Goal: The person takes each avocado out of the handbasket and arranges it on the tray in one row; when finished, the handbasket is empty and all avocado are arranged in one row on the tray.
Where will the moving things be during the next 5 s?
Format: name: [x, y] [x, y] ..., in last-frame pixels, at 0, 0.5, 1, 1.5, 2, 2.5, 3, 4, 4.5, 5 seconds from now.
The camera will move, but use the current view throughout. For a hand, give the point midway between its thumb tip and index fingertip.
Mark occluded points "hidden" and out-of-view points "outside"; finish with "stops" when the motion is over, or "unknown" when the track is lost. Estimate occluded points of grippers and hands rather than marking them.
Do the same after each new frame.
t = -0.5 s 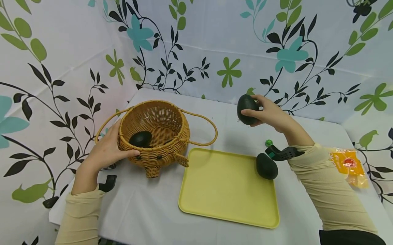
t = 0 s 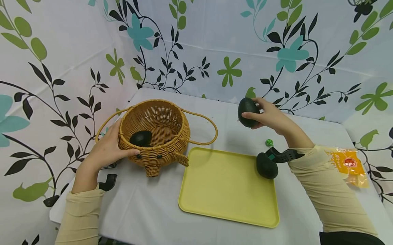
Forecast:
dark green avocado: [248, 112] [248, 122] [247, 129] [246, 135] [247, 137] [246, 141] [245, 144] [245, 149] [247, 149] [249, 151]
right hand: [242, 108] [241, 116] [240, 124] [240, 130] [240, 132] [239, 136] [238, 140] [238, 144] [240, 141] [240, 145]

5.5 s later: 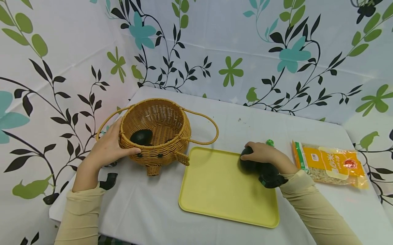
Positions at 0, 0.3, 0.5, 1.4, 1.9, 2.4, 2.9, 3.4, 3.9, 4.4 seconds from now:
right hand: [239, 152] [239, 151] [240, 150] [242, 142] [242, 141] [243, 141] [242, 137] [241, 133] [237, 127] [230, 122]

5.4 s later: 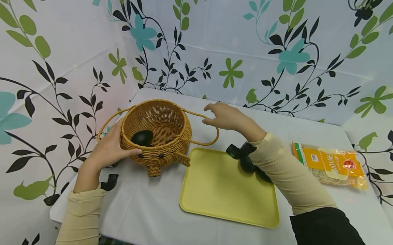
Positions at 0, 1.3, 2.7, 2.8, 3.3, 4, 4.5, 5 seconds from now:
right hand: [200, 117] [165, 116] [159, 134] [160, 136] [158, 138] [165, 145] [162, 144] [159, 141]

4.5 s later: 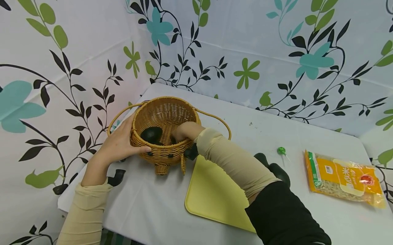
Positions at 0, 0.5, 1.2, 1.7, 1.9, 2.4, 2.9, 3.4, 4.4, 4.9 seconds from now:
dark green avocado: [174, 140] [172, 139] [169, 138] [166, 133] [168, 131] [177, 126] [201, 123] [222, 125] [237, 133] [240, 136]
right hand: [172, 142] [169, 139] [166, 138] [162, 136] [163, 134] [171, 129] [194, 126] [215, 127] [229, 135] [233, 138]

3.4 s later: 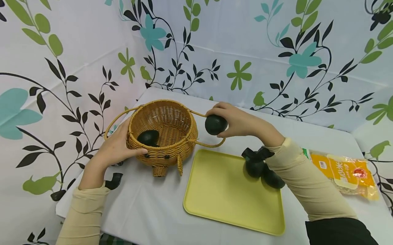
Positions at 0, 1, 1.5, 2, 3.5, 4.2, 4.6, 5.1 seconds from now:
dark green avocado: [216, 125] [230, 132] [233, 135] [236, 139] [237, 143] [237, 147] [238, 150] [238, 156]
right hand: [208, 127] [223, 134] [226, 137] [230, 141] [230, 145] [230, 149] [231, 152] [232, 157]

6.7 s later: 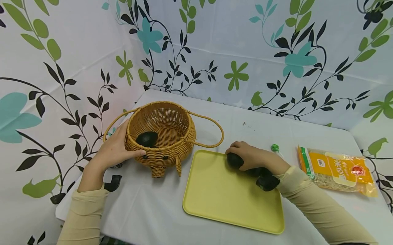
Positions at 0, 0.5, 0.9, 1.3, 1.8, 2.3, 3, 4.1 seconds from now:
right hand: [229, 161] [229, 166] [224, 167] [224, 167] [224, 161] [228, 141] [220, 124] [180, 126]

